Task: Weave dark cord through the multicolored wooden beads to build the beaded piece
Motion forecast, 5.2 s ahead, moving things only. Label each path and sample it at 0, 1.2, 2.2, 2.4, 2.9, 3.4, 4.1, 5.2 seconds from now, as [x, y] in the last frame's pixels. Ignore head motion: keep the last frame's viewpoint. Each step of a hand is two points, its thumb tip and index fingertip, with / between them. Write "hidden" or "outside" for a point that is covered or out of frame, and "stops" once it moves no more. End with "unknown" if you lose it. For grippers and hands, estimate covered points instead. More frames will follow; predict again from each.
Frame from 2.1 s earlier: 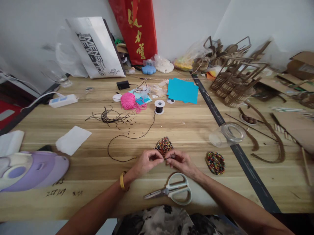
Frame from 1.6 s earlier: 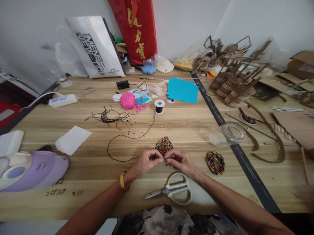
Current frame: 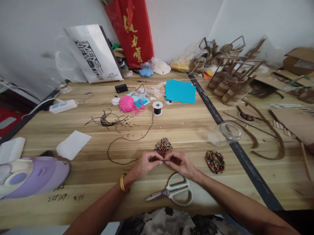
small yellow wooden bead: [164, 161] hidden hidden hidden [134, 162] stops
left hand: [163, 163]/[163, 162] [157, 162]/[157, 164] [164, 164]/[168, 155] [166, 165]/[165, 164] [164, 166]/[165, 166] [165, 167]/[167, 168] [170, 170]/[172, 173] [165, 164]/[168, 167]
right hand: [166, 163]/[165, 163] [169, 159]/[167, 160] [168, 163]/[165, 163] [168, 164]/[164, 163] [182, 154]/[182, 154] [176, 159]/[175, 157] [174, 159]/[172, 157] [172, 159]/[171, 158]

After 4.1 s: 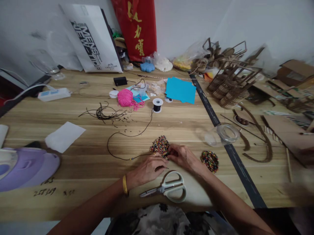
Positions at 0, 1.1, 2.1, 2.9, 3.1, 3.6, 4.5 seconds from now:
left hand: [167, 168]/[169, 171] [162, 162]/[165, 165] [159, 159]/[162, 160] [162, 166]/[164, 168] [161, 162]/[161, 164] [147, 147]/[148, 149] [157, 155]/[159, 157]
right hand: [171, 157]/[169, 155] [169, 157]/[168, 156] [172, 155]/[172, 153] [173, 150]/[172, 150] [175, 150]/[173, 150] stops

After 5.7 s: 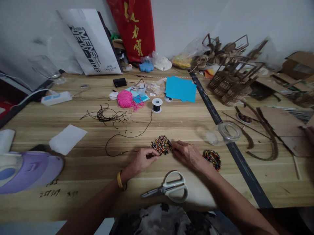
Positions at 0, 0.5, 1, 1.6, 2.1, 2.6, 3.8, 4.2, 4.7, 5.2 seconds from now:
left hand: [158, 157]/[160, 158] [159, 157]/[160, 159] [159, 159]/[161, 160] [159, 159]/[160, 162] [159, 161]/[160, 163] [159, 161]/[160, 164] stops
right hand: [175, 151]/[174, 153] [164, 160]/[166, 161] [163, 162]/[164, 161] [164, 161]/[164, 160] [164, 161]/[164, 160] [164, 162]/[163, 161] stops

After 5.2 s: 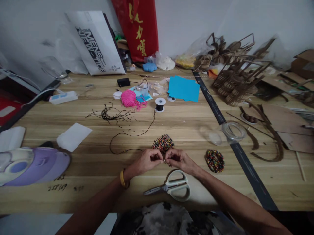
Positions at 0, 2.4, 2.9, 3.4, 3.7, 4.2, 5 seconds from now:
long dark cord: [110, 143] [118, 137] [117, 138] [118, 138] [116, 139] [111, 139] [111, 139]
small pale wooden bead: [164, 160] [137, 149] stops
right hand: [165, 161]/[167, 162] [169, 165]/[169, 165] [170, 165]/[169, 165] [170, 165]/[169, 166] [171, 165]/[169, 165] [166, 163]/[166, 164] [168, 162]/[168, 164]

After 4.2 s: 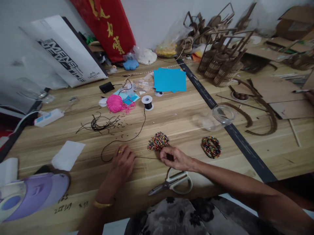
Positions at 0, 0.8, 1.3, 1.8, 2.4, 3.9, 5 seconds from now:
left hand: [135, 157]/[136, 159] [160, 161]/[162, 162] [158, 158]/[160, 160] [158, 157]/[159, 160] [158, 156]/[159, 155] [160, 158]/[161, 159] [160, 158]/[161, 158]
right hand: [163, 161]/[163, 162] [164, 160]/[164, 162] [166, 157]/[167, 158] [171, 145]/[170, 147] [169, 150]/[167, 151] [162, 159]/[162, 159] [162, 159]/[162, 160]

